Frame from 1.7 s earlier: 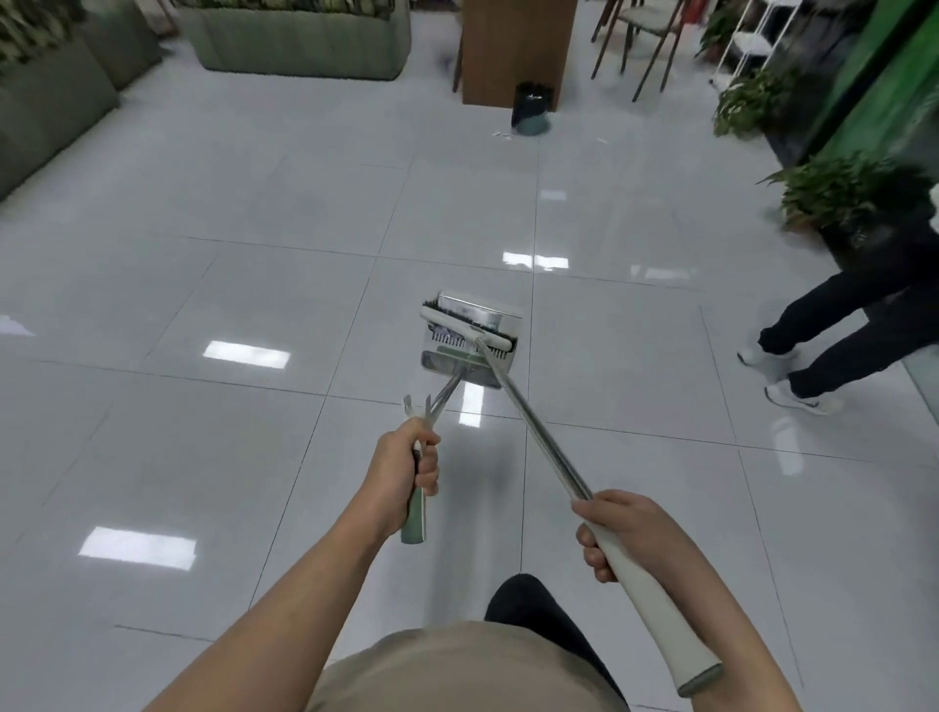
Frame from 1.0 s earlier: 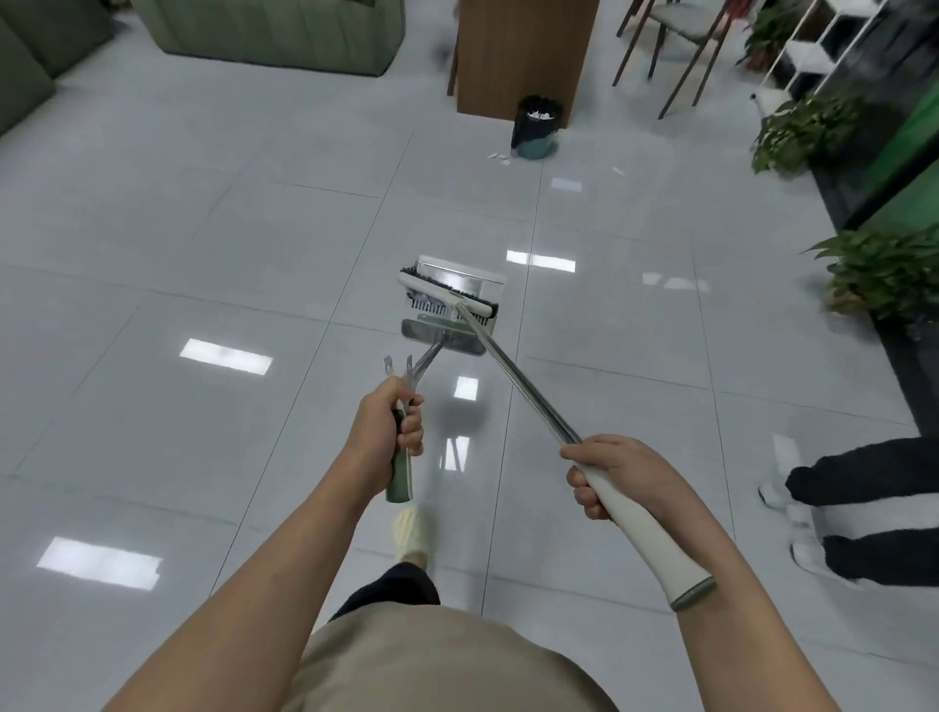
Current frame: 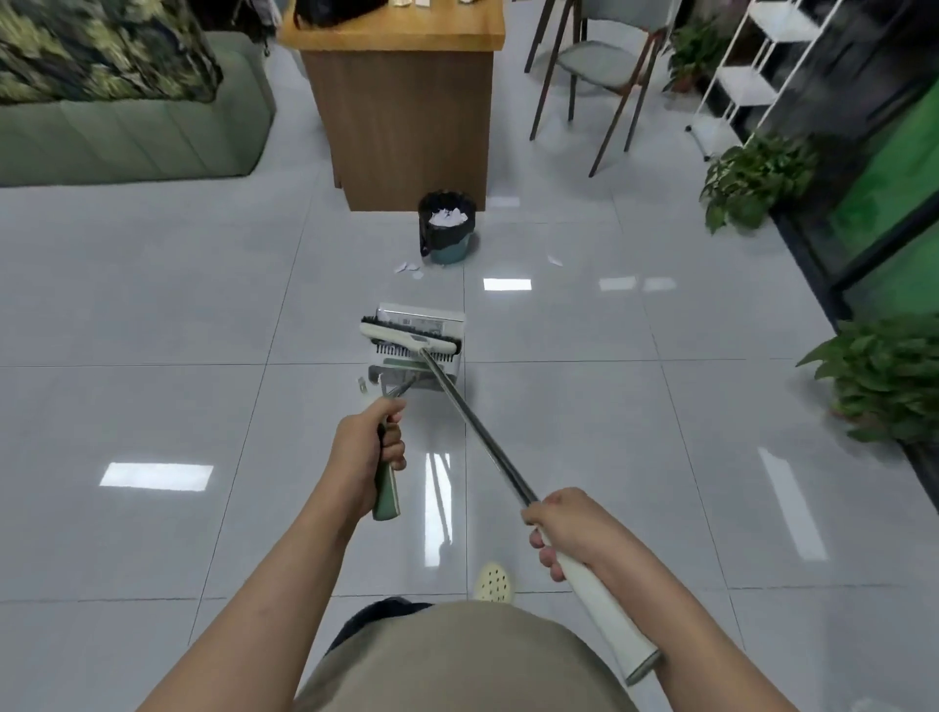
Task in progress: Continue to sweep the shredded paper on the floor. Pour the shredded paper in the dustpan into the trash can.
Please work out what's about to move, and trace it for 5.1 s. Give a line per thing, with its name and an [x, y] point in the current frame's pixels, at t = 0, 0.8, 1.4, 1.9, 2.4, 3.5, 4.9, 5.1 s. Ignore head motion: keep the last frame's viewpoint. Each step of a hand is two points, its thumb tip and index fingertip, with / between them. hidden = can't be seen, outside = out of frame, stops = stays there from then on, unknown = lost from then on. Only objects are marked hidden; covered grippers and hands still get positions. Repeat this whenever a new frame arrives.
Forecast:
broom with white and green handle: [484, 437] [527, 194] [547, 155] [546, 154] [551, 157] [541, 167] [523, 211] [493, 206]
long-handled dustpan: [412, 367] [437, 182] [430, 163] [426, 151] [419, 146] [461, 257] [504, 278] [477, 276]
heap of shredded white paper: hidden [477, 61] [523, 44] [535, 46] [443, 215] stops
left hand: [403, 407]/[393, 421] [447, 113]/[453, 102] [525, 75]/[522, 79] [540, 74]/[535, 78] [542, 66]/[537, 69] [498, 128]/[503, 126] [542, 163]/[527, 160] [512, 162]/[509, 148]
right hand: [523, 520]/[532, 523] [567, 153]/[578, 149] [616, 97]/[623, 85] [617, 100]/[625, 89] [619, 101]/[627, 89] [578, 96]/[586, 82] [528, 132]/[530, 143] [493, 118]/[496, 134]

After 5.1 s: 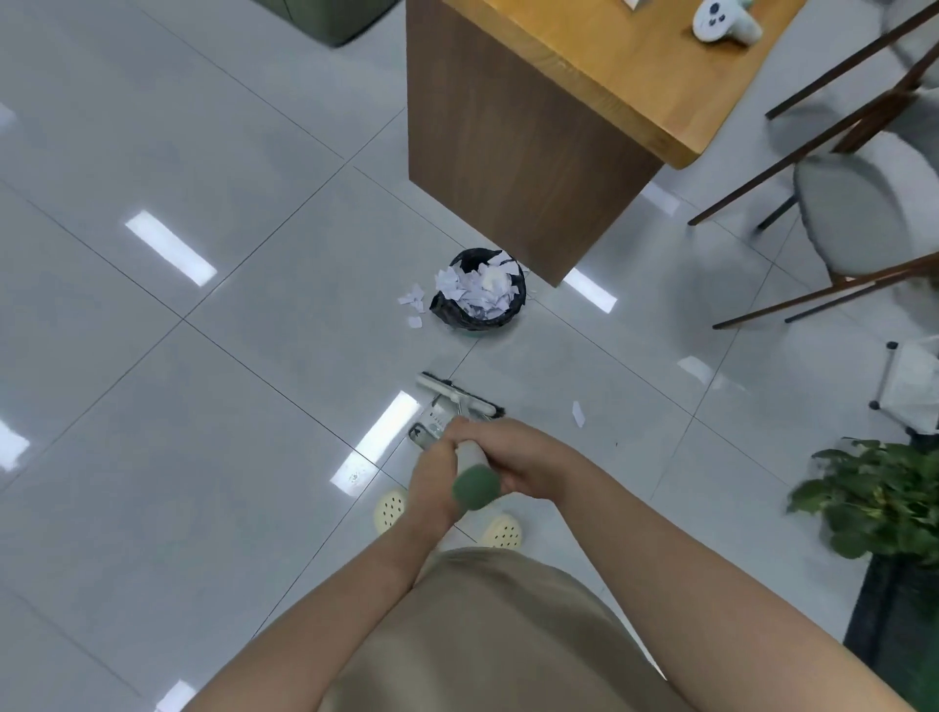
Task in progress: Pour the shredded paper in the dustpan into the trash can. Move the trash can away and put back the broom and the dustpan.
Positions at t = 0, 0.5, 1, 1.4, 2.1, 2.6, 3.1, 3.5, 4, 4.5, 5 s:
broom with white and green handle: [464, 418] [355, 328] [294, 340] [325, 327] stops
long-handled dustpan: [434, 423] [394, 374] [369, 373] [382, 362] stops
small trash can with black liner: [480, 289] [480, 289] [480, 289] [480, 289] [481, 285] [502, 292] [609, 329] [664, 364] [690, 357] [680, 362] [680, 362]
heap of shredded white paper: [478, 286] [478, 286] [478, 286] [478, 286] [477, 289] [497, 293] [605, 328] [661, 360] [690, 352] hidden hidden
left hand: [471, 463]/[478, 447] [363, 330]/[354, 320] [328, 338]/[299, 351] [463, 325]/[416, 313] [468, 317]/[474, 319] [487, 321]/[487, 317] [585, 345]/[590, 345] [617, 361]/[627, 352] [604, 340]/[611, 324] [692, 241]/[724, 200] [474, 265]/[470, 188]
right hand: [446, 438]/[442, 453] [510, 370]/[506, 384] [539, 332]/[546, 316] [560, 320]/[567, 313] [506, 313]/[507, 321] [522, 328]/[519, 323] [612, 370]/[614, 362] [658, 396]/[656, 395] [681, 367]/[690, 378] [779, 246]/[794, 211] [511, 242]/[506, 202]

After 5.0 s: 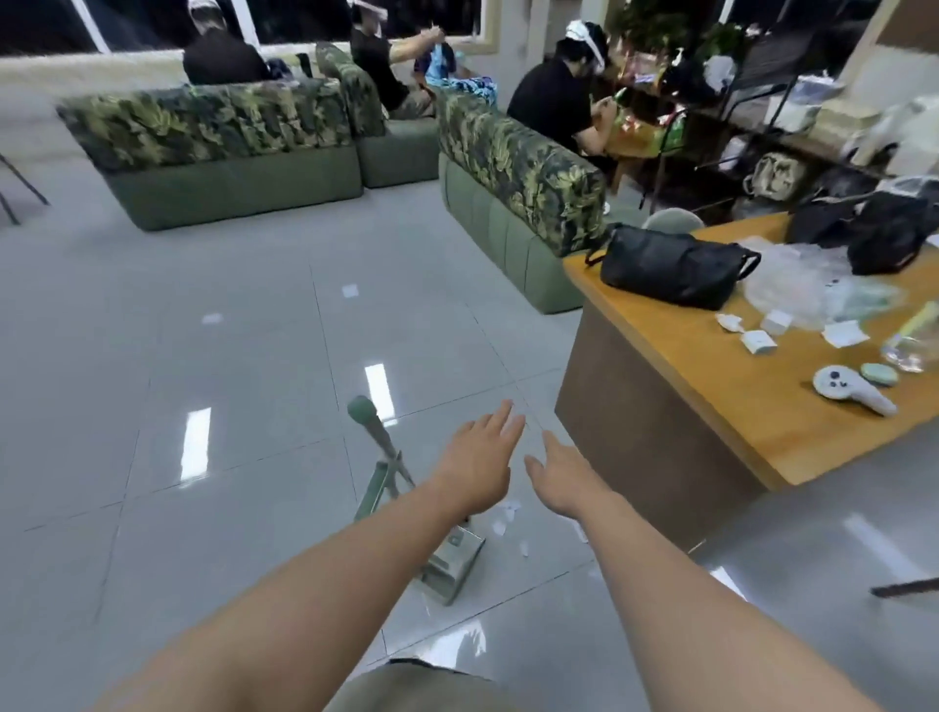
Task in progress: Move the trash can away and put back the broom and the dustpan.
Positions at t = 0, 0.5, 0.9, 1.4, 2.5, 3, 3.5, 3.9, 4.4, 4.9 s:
broom with white and green handle: [396, 462] [396, 462] [342, 450] [375, 541] outside [537, 627] [548, 527] [602, 542] [634, 511] [559, 519]
long-handled dustpan: [446, 558] [358, 525] [347, 498] [372, 534] outside [429, 542] [432, 498] [470, 513] [490, 505] [469, 494]
left hand: [496, 459]/[516, 410] [361, 463]/[338, 480] [398, 497]/[394, 512] [389, 589]/[387, 605] [415, 636]/[382, 685] [366, 524]/[335, 567] [380, 471]/[350, 502] [397, 490]/[365, 520] [432, 479]/[407, 519] [424, 467]/[407, 498]
right hand: [530, 456]/[547, 432] [380, 369]/[373, 407] [354, 447]/[353, 461] [357, 581]/[354, 577] outside [505, 631]/[506, 625] [523, 551]/[518, 546] [596, 577]/[593, 593] [641, 537]/[636, 556] [567, 570]/[559, 593]

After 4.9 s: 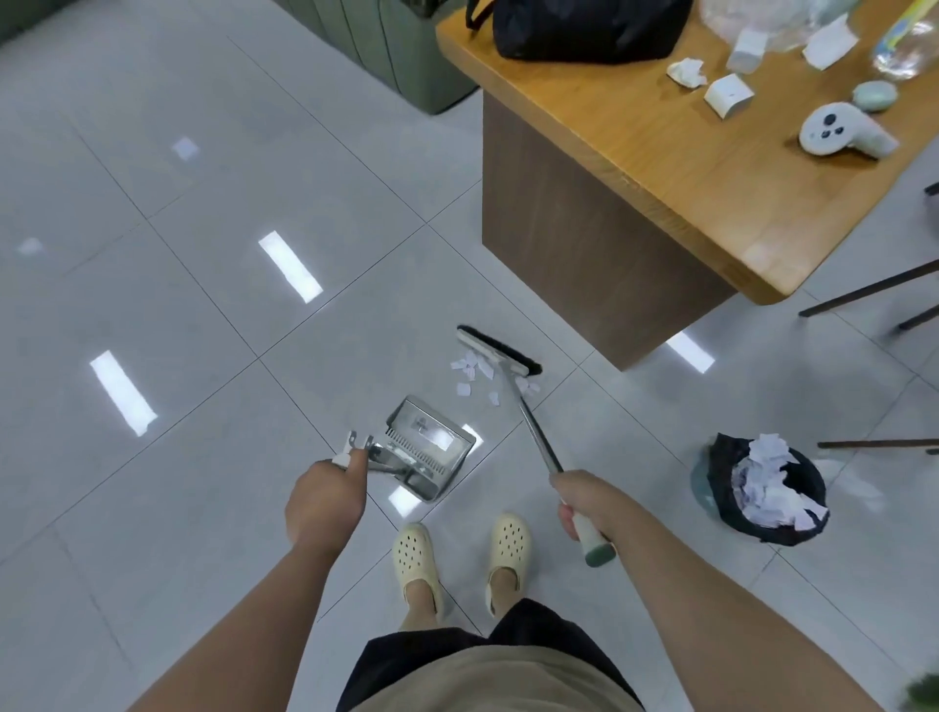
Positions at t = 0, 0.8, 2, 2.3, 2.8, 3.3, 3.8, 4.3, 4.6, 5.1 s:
broom with white and green handle: [534, 430] [492, 445] [490, 546] [564, 554] outside outside outside outside outside outside
long-handled dustpan: [421, 449] [412, 401] [341, 471] [379, 513] [616, 673] outside outside outside outside outside
loose white paper scraps: [484, 376] [452, 403] [432, 437] [462, 454] [579, 546] [596, 555] [732, 469] [771, 486] [794, 488] hidden
left hand: [351, 447]/[347, 487] [360, 375]/[354, 399] [320, 487]/[304, 488] [367, 525]/[338, 534] [554, 699]/[535, 701] outside outside outside outside outside
right hand: [559, 489]/[556, 511] [540, 505]/[552, 543] [519, 620]/[516, 671] [573, 602]/[570, 637] outside outside outside outside outside outside

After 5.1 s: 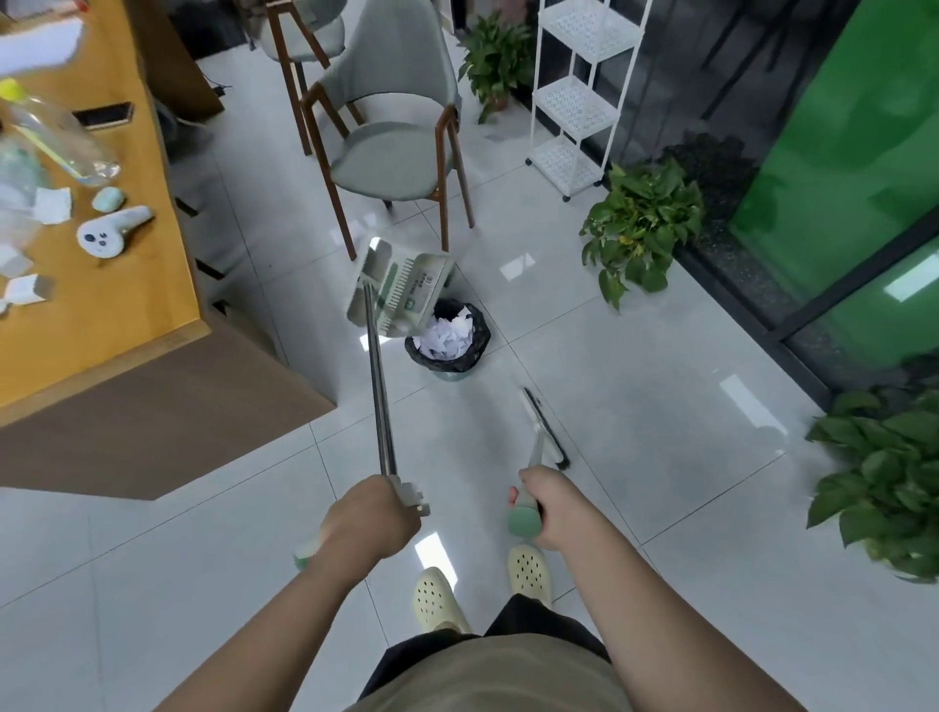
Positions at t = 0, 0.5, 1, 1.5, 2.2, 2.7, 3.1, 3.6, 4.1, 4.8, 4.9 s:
broom with white and green handle: [536, 455] [468, 480] [434, 505] [475, 453] [486, 475] [486, 464] [448, 456] [404, 486] [392, 477] [340, 535] [337, 534]
long-handled dustpan: [398, 291] [361, 458] [362, 512] [321, 441] [377, 274] [413, 253] [346, 369] [321, 469] [316, 479] [335, 504] [335, 504]
left hand: [399, 519]/[401, 516] [382, 596]/[363, 615] [395, 604]/[383, 616] [372, 585]/[357, 608] [391, 503]/[393, 496] [371, 505]/[368, 489] [388, 539]/[376, 552] [383, 538]/[390, 558] [357, 547]/[395, 566] [347, 503]/[412, 526] [345, 495]/[402, 515]
right hand: [524, 480]/[519, 477] [479, 504]/[475, 498] [447, 533]/[447, 536] [477, 501]/[473, 509] [492, 497]/[484, 498] [490, 491]/[483, 492] [452, 483]/[450, 484] [421, 518]/[424, 508] [392, 512]/[400, 503] [354, 569]/[350, 568] [351, 559]/[345, 561]

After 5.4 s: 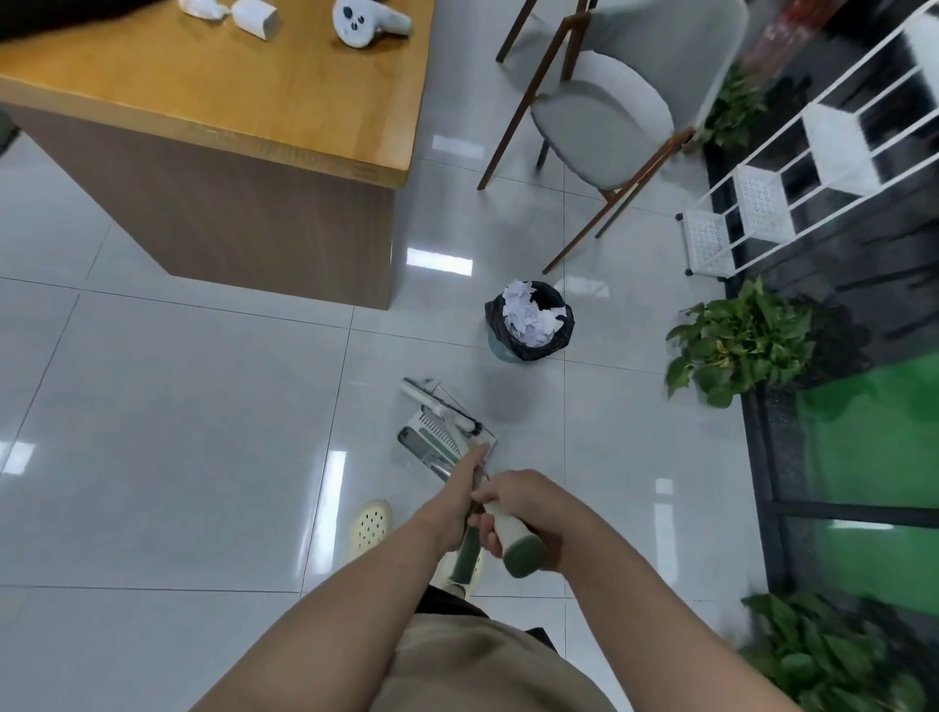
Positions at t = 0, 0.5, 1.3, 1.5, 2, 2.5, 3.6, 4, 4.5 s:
broom with white and green handle: [478, 473] [472, 450] [468, 438] [461, 440] [439, 367] [487, 326] [228, 440] stops
long-handled dustpan: [440, 437] [430, 437] [411, 432] [405, 436] [395, 392] [475, 380] [411, 376] stops
small trash can with black liner: [530, 321] [530, 321] [530, 321] [530, 321] [530, 321] [530, 321] [530, 315] [528, 316] [575, 259]
heap of shredded white paper: [530, 316] [530, 316] [530, 316] [530, 316] [530, 316] [530, 316] [530, 310] [528, 310] [578, 244]
left hand: [492, 451]/[500, 487] [474, 424]/[503, 473] [479, 424]/[493, 471] [472, 426]/[486, 459] [430, 351]/[455, 374] [536, 371]/[491, 353] [523, 335]/[512, 347] [519, 342]/[525, 337] [576, 277]/[583, 271]
right hand: [476, 500]/[471, 503] [475, 483]/[469, 480] [489, 464]/[481, 468] [483, 461]/[484, 470] [545, 358]/[536, 368] [688, 385]/[691, 355] [563, 341]/[562, 352] [555, 342]/[552, 339] [615, 266]/[608, 271]

